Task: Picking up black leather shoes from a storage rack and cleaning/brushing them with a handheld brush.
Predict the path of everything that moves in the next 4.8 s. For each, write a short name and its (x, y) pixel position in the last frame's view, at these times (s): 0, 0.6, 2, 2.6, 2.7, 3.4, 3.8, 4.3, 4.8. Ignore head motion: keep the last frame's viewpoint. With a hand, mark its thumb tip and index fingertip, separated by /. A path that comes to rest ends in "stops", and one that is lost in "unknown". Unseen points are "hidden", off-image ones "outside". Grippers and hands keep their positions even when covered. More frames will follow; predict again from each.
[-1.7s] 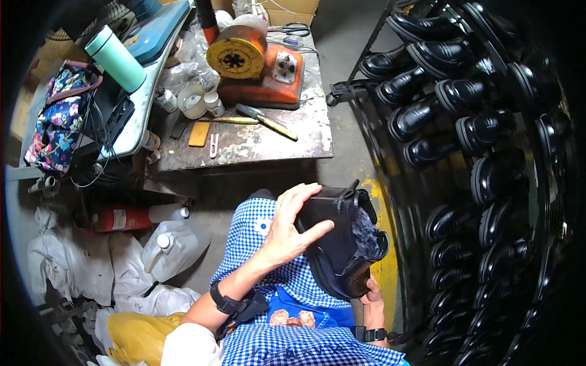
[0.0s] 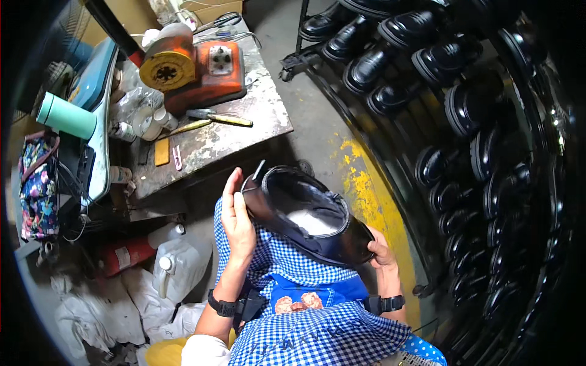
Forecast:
black leather ankle boot: (309, 220) (307, 214) (214, 239) (233, 233) (235, 233) (238, 231) (238, 230) (244, 231) (244, 219)
brush with yellow handle and gray head: (221, 118) (221, 118) (220, 108) (302, 215) (300, 227) (339, 164) (304, 221) (302, 216) (341, 183)
left hand: (242, 193)/(241, 172) (274, 231)/(263, 209) (184, 243)/(187, 256) (209, 231)/(210, 234) (211, 231)/(212, 233) (210, 218)/(214, 218) (222, 229)/(225, 229) (228, 233)/(229, 232) (213, 203)/(220, 203)
right hand: (370, 244)/(351, 224) (371, 237)/(356, 219) (245, 118)/(252, 114) (360, 216)/(353, 201) (363, 226)/(351, 215) (381, 198)/(380, 175) (346, 235)/(334, 225) (345, 240)/(338, 225) (365, 211)/(366, 195)

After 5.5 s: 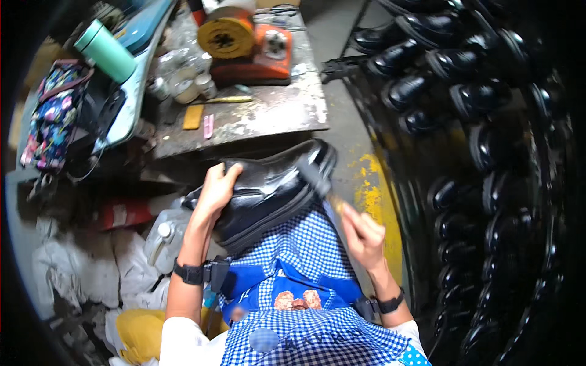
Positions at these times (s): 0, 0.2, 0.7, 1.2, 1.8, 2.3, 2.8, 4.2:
black leather ankle boot: (266, 195) (258, 202) (270, 225) (264, 228) (261, 232) (264, 238) (262, 239) (252, 220)
brush with yellow handle and gray head: (325, 190) (376, 165) (377, 237) (309, 255) (317, 266) (331, 263) (304, 256) (370, 181)
left hand: (238, 167)/(236, 175) (223, 179)/(226, 178) (263, 173)/(246, 183) (260, 178)/(254, 185) (254, 186)/(247, 194) (247, 192)/(242, 205) (250, 192)/(243, 203) (201, 225)/(213, 223)
right hand: (346, 220)/(346, 204) (380, 199)/(387, 181) (387, 250)/(389, 239) (349, 263)/(342, 250) (361, 273)/(350, 260) (372, 265)/(365, 254) (352, 259)/(341, 247) (380, 222)/(378, 200)

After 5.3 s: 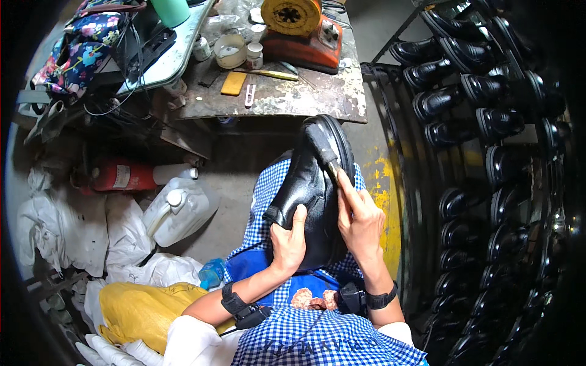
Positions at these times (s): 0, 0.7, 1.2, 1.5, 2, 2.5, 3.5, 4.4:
black leather ankle boot: (311, 194) (311, 194) (311, 194) (312, 194) (310, 194) (306, 193) (302, 195) (248, 165)
brush with yellow handle and gray head: (328, 158) (329, 158) (338, 151) (344, 161) (342, 183) (347, 191) (388, 114) (296, 84)
left hand: (303, 209)/(302, 201) (301, 210)/(301, 204) (294, 206)/(295, 201) (298, 203)/(299, 198) (295, 204)/(296, 197) (291, 201)/(293, 196) (275, 194)/(280, 185) (233, 193)/(226, 172)
right hand: (344, 198)/(344, 173) (349, 198)/(346, 174) (365, 188)/(360, 168) (366, 195)/(363, 172) (360, 219)/(357, 197) (374, 220)/(368, 202) (398, 139)/(398, 125) (315, 120)/(314, 103)

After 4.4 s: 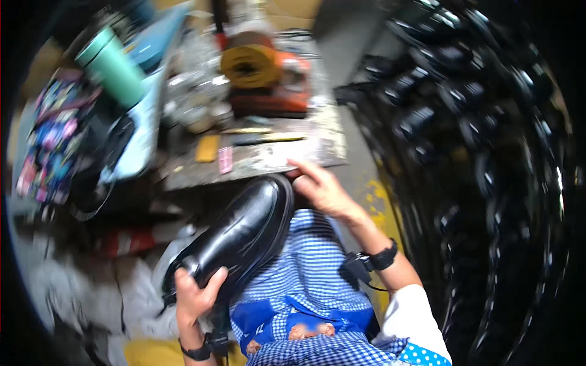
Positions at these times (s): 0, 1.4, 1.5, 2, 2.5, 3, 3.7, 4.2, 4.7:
black leather ankle boot: (233, 240) (446, 185) stops
black leather ankle boot: (453, 220) (453, 220) (453, 220) (453, 232) (416, 239) (383, 266) (394, 248) (445, 235) (443, 234)
left hand: (224, 272)/(214, 253) (343, 244)/(349, 235) (344, 244)/(350, 235) (349, 244)/(355, 236) (356, 240)/(362, 228) (345, 221)/(350, 200) (366, 228)/(364, 205) (363, 245)/(373, 232) (362, 249)/(372, 238)
right hand: (290, 185)/(288, 162) (438, 210)/(425, 208) (440, 216)/(425, 214) (434, 251)/(427, 242) (404, 284)/(388, 277) (386, 295)/(400, 264) (404, 292)/(404, 274) (425, 266)/(421, 262) (426, 259)/(421, 250)

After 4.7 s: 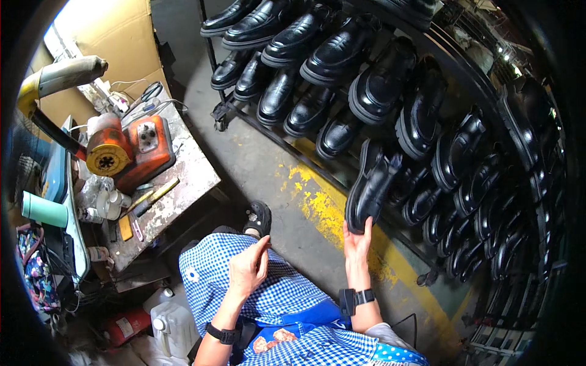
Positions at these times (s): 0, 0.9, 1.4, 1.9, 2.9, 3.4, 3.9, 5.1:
black leather ankle boot: (372, 185) (379, 146) (371, 152) stops
black leather ankle boot: (408, 185) (408, 185) (408, 185) (404, 184) (305, 241) (260, 280) (301, 240) (395, 178)
left hand: (266, 251)/(267, 238) (269, 254)/(271, 240) (269, 254)/(271, 239) (271, 251)/(274, 237) (218, 228)/(232, 218) (206, 258)/(215, 227) (228, 243)/(236, 222) (267, 257)/(272, 246)
right hand: (372, 217)/(364, 211) (340, 155)/(350, 149) (361, 158)/(357, 165) (406, 188)/(394, 188) (351, 283)/(341, 261) (330, 295)/(335, 255) (344, 278)/(346, 250) (400, 188)/(396, 188)

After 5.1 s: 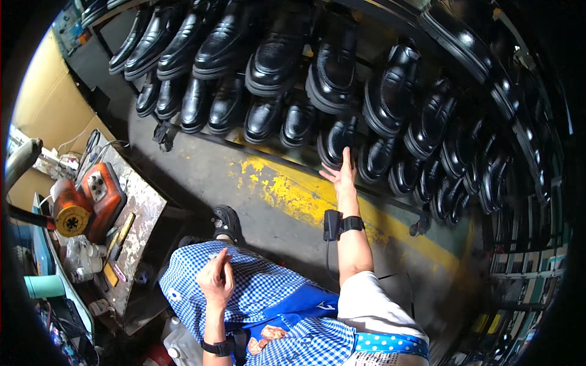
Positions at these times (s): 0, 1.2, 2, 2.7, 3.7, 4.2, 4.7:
black leather ankle boot: (375, 158) (347, 194) (227, 283) (232, 291) (208, 287) (172, 298) (153, 322)
left hand: (226, 262)/(226, 250) (230, 259)/(230, 246) (162, 263)/(179, 243) (180, 276)/(184, 255) (156, 297)/(167, 272) (207, 318)/(196, 300) (180, 330)/(176, 317)
right hand: (347, 149)/(347, 149) (364, 237)/(348, 242) (307, 276)/(297, 233) (285, 261)/(289, 234) (280, 270)/(280, 232) (231, 296)/(223, 270) (150, 247)/(138, 227)

